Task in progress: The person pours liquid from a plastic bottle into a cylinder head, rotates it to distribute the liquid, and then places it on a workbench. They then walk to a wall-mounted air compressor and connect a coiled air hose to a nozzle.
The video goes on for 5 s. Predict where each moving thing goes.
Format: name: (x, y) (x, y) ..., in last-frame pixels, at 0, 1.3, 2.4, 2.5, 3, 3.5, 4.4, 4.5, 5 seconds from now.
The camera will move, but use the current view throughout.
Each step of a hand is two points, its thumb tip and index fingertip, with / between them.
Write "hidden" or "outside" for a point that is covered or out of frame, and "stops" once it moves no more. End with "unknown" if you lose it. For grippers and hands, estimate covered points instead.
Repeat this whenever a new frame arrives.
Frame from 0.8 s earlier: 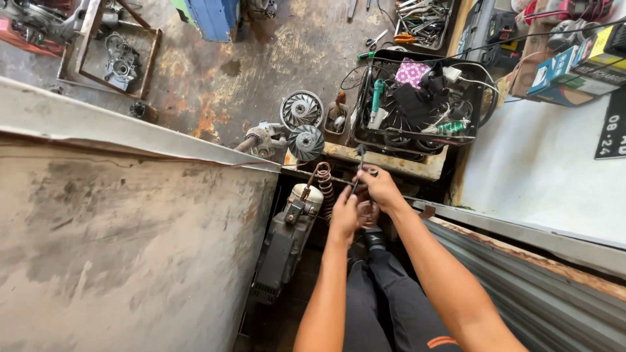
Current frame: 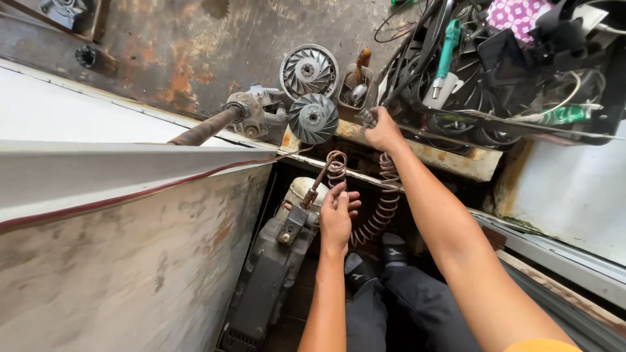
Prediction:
coiled reddish-brown air hose: (377, 217) (400, 172) stops
left hand: (343, 194)/(344, 185) (306, 285)/(315, 257) (306, 102)/(315, 87) (301, 69)/(311, 61) outside outside outside outside outside
right hand: (368, 130)/(372, 111) (544, 229)/(529, 190) (468, 63)/(458, 39) (455, 37)/(442, 19) outside outside outside outside outside

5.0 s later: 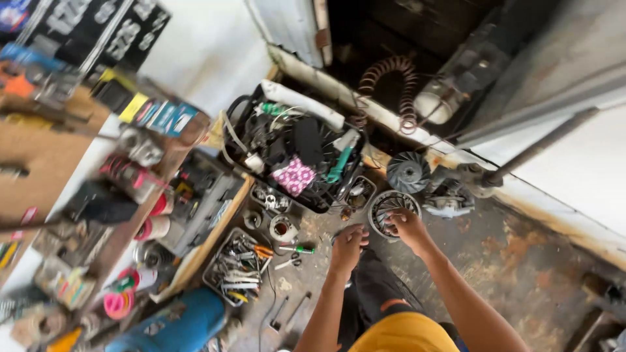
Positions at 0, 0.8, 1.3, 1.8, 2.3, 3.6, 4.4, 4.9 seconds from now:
coiled reddish-brown air hose: (391, 66) (391, 66) (391, 66) (391, 66) (391, 66) (424, 97) (467, 46) (429, 90)
black power cord with plug: hidden (369, 147) (392, 152) (387, 189) (362, 174) (385, 166) (448, 237) (465, 311)
left hand: (360, 234)/(363, 227) (374, 213)/(375, 209) (392, 225)/(381, 215) (388, 234)/(386, 241) (384, 215)/(382, 226) (393, 205)/(393, 196) (424, 272)/(423, 264) outside
right hand: (391, 218)/(389, 214) (373, 167)/(368, 161) (397, 161)/(389, 158) (395, 199)/(388, 187) (388, 151)/(390, 139) (445, 125)/(436, 114) (561, 21)/(543, 21) (485, 84)/(458, 77)

